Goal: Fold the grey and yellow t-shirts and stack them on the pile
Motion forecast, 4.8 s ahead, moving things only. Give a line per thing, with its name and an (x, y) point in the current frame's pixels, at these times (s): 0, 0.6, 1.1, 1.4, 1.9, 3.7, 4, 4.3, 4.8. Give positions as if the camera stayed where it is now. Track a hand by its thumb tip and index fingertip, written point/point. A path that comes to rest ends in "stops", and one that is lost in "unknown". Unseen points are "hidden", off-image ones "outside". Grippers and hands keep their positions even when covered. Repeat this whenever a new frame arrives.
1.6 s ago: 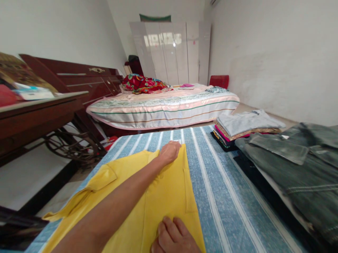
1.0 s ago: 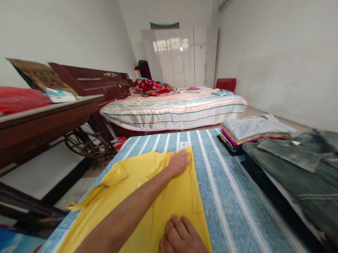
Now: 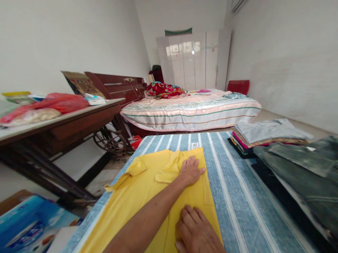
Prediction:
yellow t-shirt: (161, 214) (160, 230) (155, 232) (155, 229) (158, 226) (159, 218) stops
left hand: (205, 169)/(198, 161) (183, 169)/(182, 163) (171, 175)/(167, 177) (172, 172)/(169, 172) (171, 171)/(169, 173) (157, 156)/(157, 158) (157, 158)/(157, 159) (160, 164)/(157, 160) (158, 167)/(158, 161)
right hand: (174, 243)/(176, 225) (181, 243)/(177, 230) (183, 203)/(182, 194) (173, 187)/(177, 184) (179, 188)/(179, 190) (179, 190)/(175, 191) (174, 190)/(175, 191) (172, 189)/(169, 187) (171, 188)/(173, 194)

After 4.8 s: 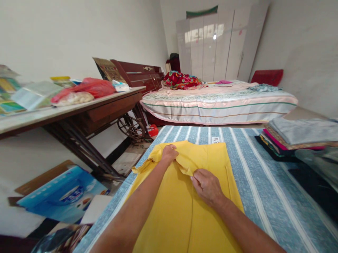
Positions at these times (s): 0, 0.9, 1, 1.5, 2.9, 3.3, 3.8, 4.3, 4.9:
yellow t-shirt: (181, 204) (181, 205) (181, 205) (180, 204) (180, 205) (180, 206) (180, 209) (181, 218) (179, 220)
left hand: (177, 154)/(177, 149) (178, 156)/(179, 152) (177, 155)/(176, 152) (180, 149)/(177, 149) (197, 169)/(194, 159) (196, 171)/(193, 161) (197, 174)/(192, 163) (200, 177)/(195, 166) (201, 179)/(194, 166)
right hand: (194, 177)/(194, 183) (194, 179)/(191, 180) (194, 178)/(192, 179) (193, 181)/(191, 183) (198, 175)/(196, 174) (196, 179)/(197, 172) (196, 181)/(198, 168) (208, 175)/(200, 175) (204, 178)/(200, 180)

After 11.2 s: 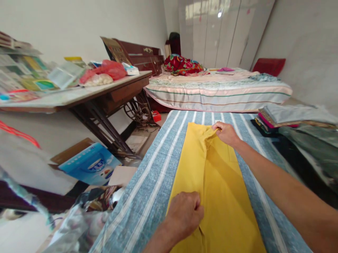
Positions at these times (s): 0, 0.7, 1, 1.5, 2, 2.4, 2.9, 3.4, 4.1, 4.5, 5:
yellow t-shirt: (212, 186) (213, 183) (214, 186) (213, 185) (212, 185) (210, 186) (206, 168) (205, 157) (205, 156) (205, 158) (207, 160)
left hand: (195, 207)/(196, 213) (195, 218)/(195, 213) (175, 243)/(180, 230) outside/(178, 241) outside/(177, 251) outside/(176, 246) (199, 146)/(197, 141) unknown
right hand: (218, 133)/(213, 133) (220, 153)/(211, 151) (211, 218)/(197, 216) (207, 237)/(199, 239) outside/(203, 250) outside/(201, 246) (213, 158)/(210, 162) (218, 133)/(220, 135) (222, 129)/(222, 130) (223, 130)/(223, 128) (220, 132)/(219, 132)

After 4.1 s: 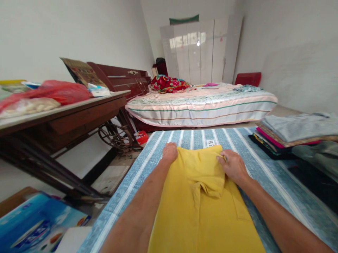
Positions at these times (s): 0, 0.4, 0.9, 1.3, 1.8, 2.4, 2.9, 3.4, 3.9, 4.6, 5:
yellow t-shirt: (202, 204) (203, 208) (206, 214) (205, 219) (205, 220) (205, 220) (204, 221) (205, 218) (203, 216) (206, 213) (205, 227)
left hand: (174, 148)/(175, 147) (178, 147)/(179, 146) (191, 155)/(187, 152) (193, 171)/(193, 170) (196, 187)/(197, 187) (194, 189)/(199, 186) (195, 192)/(199, 193) (194, 196)/(194, 195) (193, 191)/(192, 190) unknown
right hand: (220, 157)/(220, 159) (222, 158)/(221, 153) (218, 164)/(216, 162) (217, 201)/(211, 192) (218, 184)/(215, 189) (214, 191)/(213, 194) (211, 197)/(213, 202) (208, 203)/(210, 203) (206, 202)/(208, 203) (220, 177)/(221, 162) (217, 184)/(219, 167)

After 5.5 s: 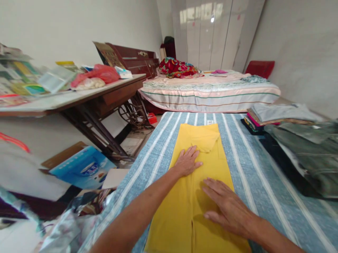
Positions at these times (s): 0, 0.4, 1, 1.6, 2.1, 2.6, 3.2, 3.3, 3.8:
yellow t-shirt: (200, 179) (200, 180) (199, 183) (199, 183) (201, 198) (201, 173) (199, 159) (199, 159) (198, 163)
left hand: (202, 163)/(199, 152) (183, 205)/(188, 193) outside/(183, 251) (159, 244)/(176, 233) unknown
right hand: (207, 215)/(202, 188) outside/(211, 243) outside/(212, 249) (238, 250)/(217, 238) outside (230, 174)/(232, 180) (212, 135)/(212, 134) stops

